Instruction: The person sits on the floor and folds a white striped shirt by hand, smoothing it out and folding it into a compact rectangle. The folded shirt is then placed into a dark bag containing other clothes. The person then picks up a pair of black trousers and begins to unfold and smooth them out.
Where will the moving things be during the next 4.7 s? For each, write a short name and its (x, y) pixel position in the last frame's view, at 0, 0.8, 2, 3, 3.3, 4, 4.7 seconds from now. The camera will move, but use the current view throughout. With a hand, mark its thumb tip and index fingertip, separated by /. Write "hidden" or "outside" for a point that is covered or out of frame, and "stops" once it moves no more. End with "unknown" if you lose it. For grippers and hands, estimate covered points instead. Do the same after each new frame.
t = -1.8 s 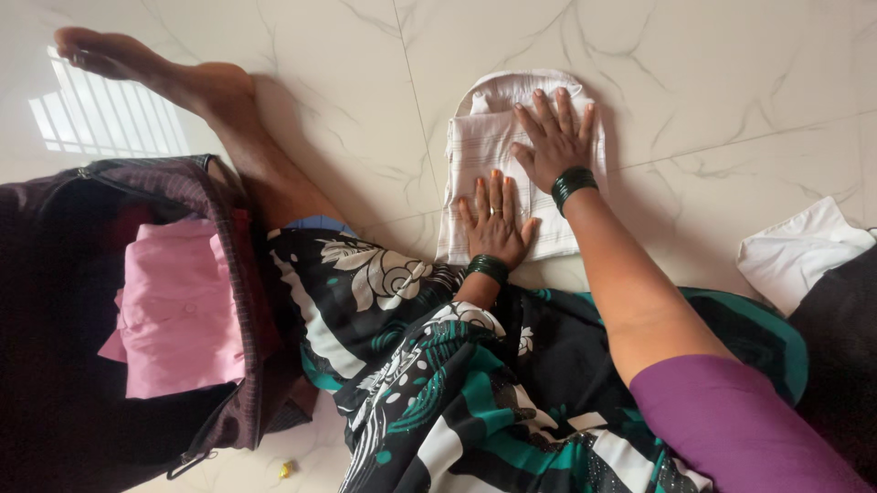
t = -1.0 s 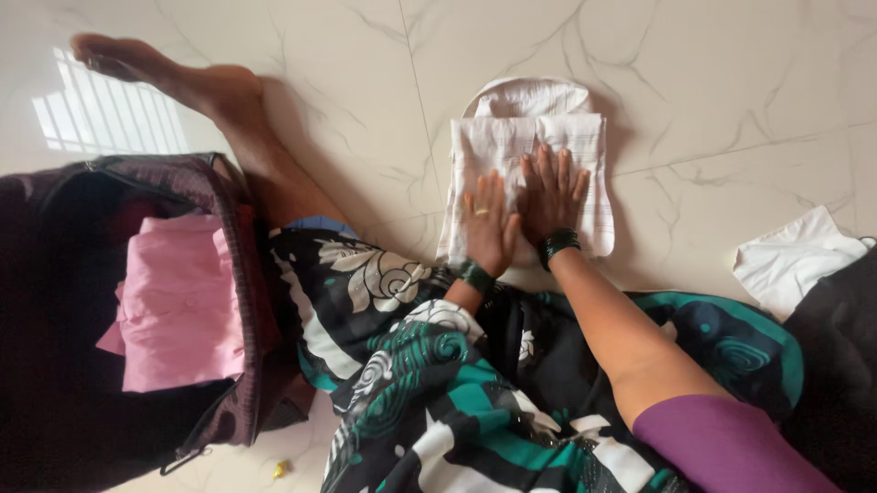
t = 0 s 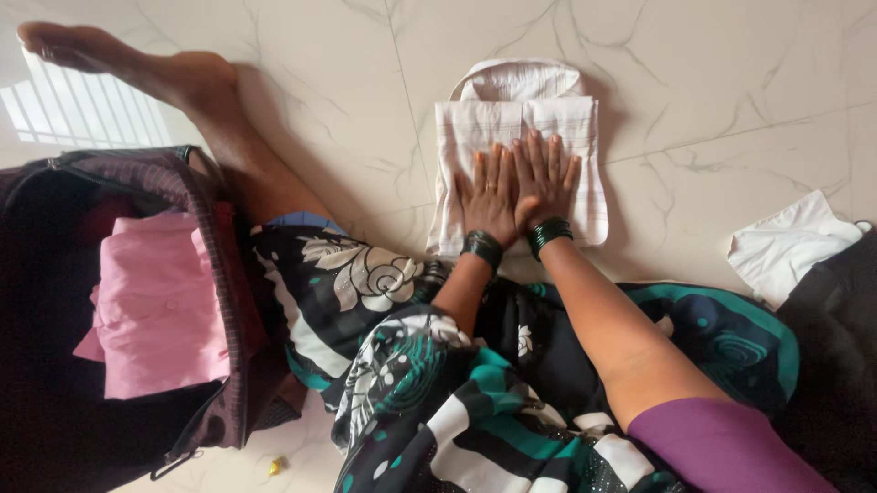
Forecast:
white striped shirt: (518, 160) (522, 158) (521, 157) (538, 180) stops
left hand: (541, 195)/(508, 147) (527, 191)/(495, 148) (492, 197)/(476, 149) (513, 212)/(492, 172) stops
right hand: (519, 172)/(519, 139) (513, 174)/(521, 137) (549, 186)/(554, 159) (558, 156)/(580, 112) (554, 157)/(586, 117) (555, 154)/(586, 111) (519, 174)/(530, 134)

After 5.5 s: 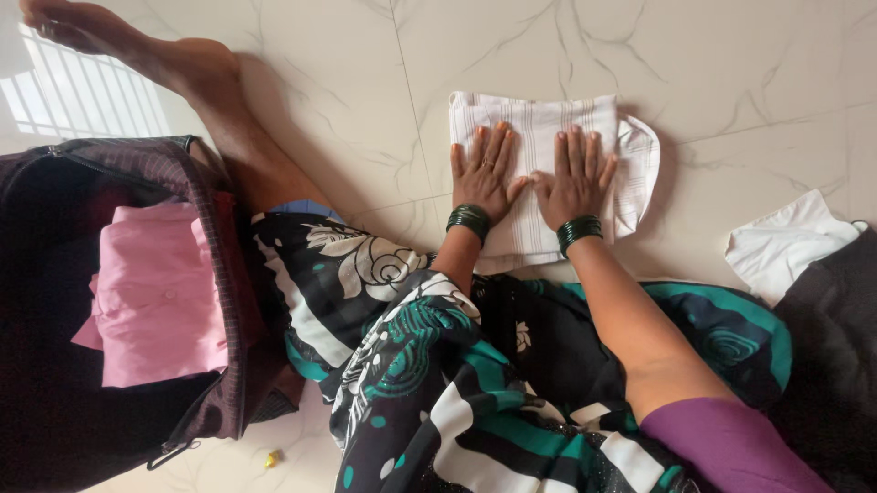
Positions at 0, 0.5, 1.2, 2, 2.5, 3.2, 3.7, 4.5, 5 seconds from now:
white striped shirt: (545, 178) (544, 181) (537, 147) (522, 115) (516, 135) (543, 181) (547, 175) (554, 172) (536, 151)
left hand: (524, 176)/(506, 129) (479, 176)/(449, 145) (484, 133)/(463, 136) (517, 224)/(514, 209) (526, 230)/(524, 189) (533, 236)/(504, 193) (543, 225)/(516, 179) (536, 195)/(511, 152) (531, 154)/(514, 93)
right hand: (535, 174)/(563, 131) (552, 168)/(567, 130) (667, 161)/(644, 153) (666, 160)/(652, 149) (543, 226)/(543, 188) (507, 204)/(511, 161) (528, 171)/(531, 128) (547, 171)/(562, 126) (587, 160)/(606, 156)

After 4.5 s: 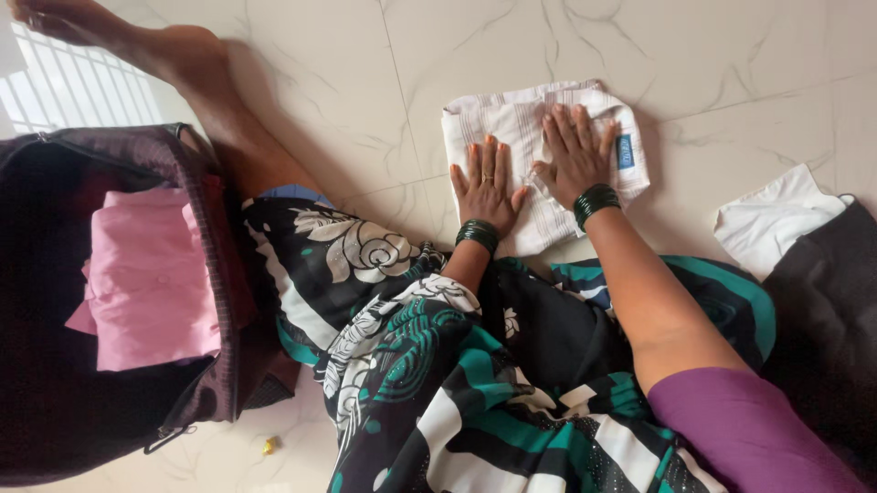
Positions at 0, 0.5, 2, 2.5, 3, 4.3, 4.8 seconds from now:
white striped shirt: (543, 164) (524, 143) (515, 136) stops
left hand: (525, 189)/(498, 144) (519, 147)/(500, 84) (509, 199)/(490, 183) (527, 208)/(523, 179) (520, 190)/(519, 180) (530, 177)/(519, 179) (530, 175)/(522, 176)
right hand: (535, 164)/(550, 118) (574, 152)/(595, 148) (574, 172)/(588, 126) (556, 185)/(558, 172) (551, 192)/(554, 174) (539, 174)/(541, 169) (538, 170)/(544, 167)

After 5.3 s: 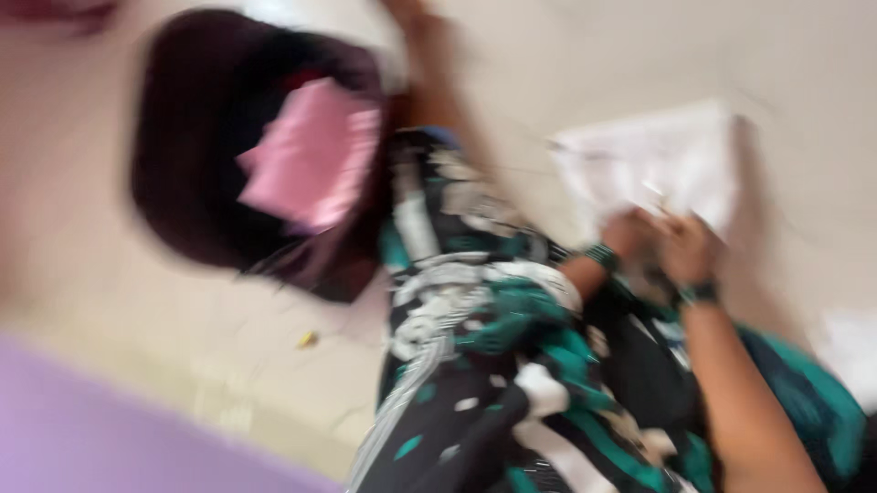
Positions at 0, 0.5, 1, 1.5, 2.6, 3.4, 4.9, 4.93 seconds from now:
white striped shirt: (652, 185) (663, 194) (665, 194) (670, 194) (657, 189) stops
left hand: (657, 241)/(649, 230) (673, 224)/(659, 227) (676, 223)/(666, 225) (676, 219)/(667, 221) (661, 218)/(658, 217) (645, 217)/(645, 216) (649, 227)/(643, 222) (649, 226)/(643, 222)

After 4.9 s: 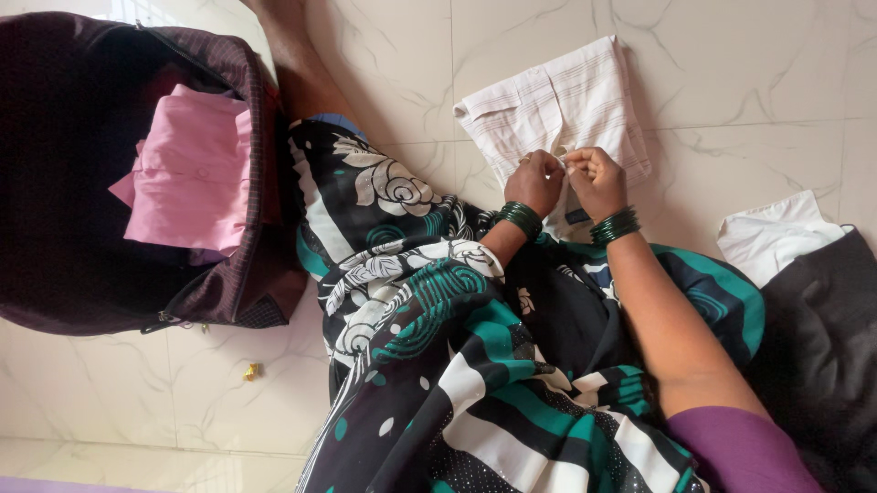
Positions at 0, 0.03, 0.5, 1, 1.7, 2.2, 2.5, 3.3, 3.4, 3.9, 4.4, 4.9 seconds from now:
white striped shirt: (554, 130) (554, 130) (554, 130) (553, 130) (555, 132) (557, 132) (567, 134) (582, 140) (591, 131) (586, 165) (577, 171) (568, 139)
left hand: (559, 170)/(553, 167) (559, 170)/(552, 167) (563, 172)/(556, 170) (556, 171)/(551, 167) (555, 171)/(552, 167) (535, 191)/(524, 153) (508, 149)/(511, 110) (555, 228)/(554, 187) (534, 202)/(543, 166) (578, 160)/(573, 114) (549, 190)/(539, 137) (576, 193)/(577, 143)
right hand: (570, 166)/(571, 157) (569, 166)/(570, 157) (570, 166)/(573, 157) (570, 170)/(574, 156) (580, 168)/(580, 154) (574, 170)/(584, 136) (573, 171)/(592, 144) (575, 168)/(591, 132) (582, 171)/(602, 138) (633, 141)/(650, 117) (597, 166)/(632, 131) (627, 148)/(636, 135)

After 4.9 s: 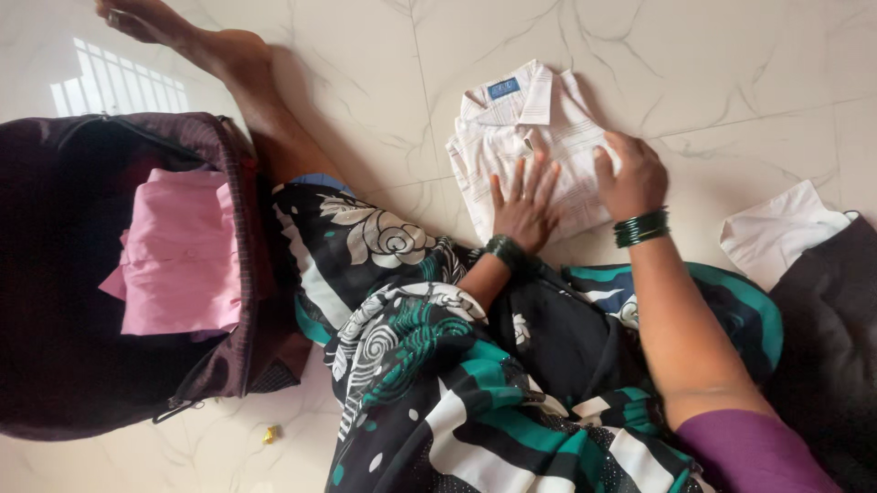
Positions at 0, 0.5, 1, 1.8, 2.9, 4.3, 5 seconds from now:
white striped shirt: (536, 157) (546, 162) (543, 157) (544, 164) (547, 163) (546, 173) (549, 164)
left hand: (555, 207)/(546, 159) (558, 230)/(553, 184) (524, 172)/(525, 152) (535, 148)/(540, 146) (545, 214)/(519, 170) (545, 220)/(528, 177) (547, 221)/(531, 177)
right hand: (594, 158)/(603, 143) (554, 170)/(569, 130) (538, 175)/(545, 143) (547, 174)/(552, 159) (541, 193)/(544, 155) (551, 160)/(551, 135) (547, 169)/(549, 131)

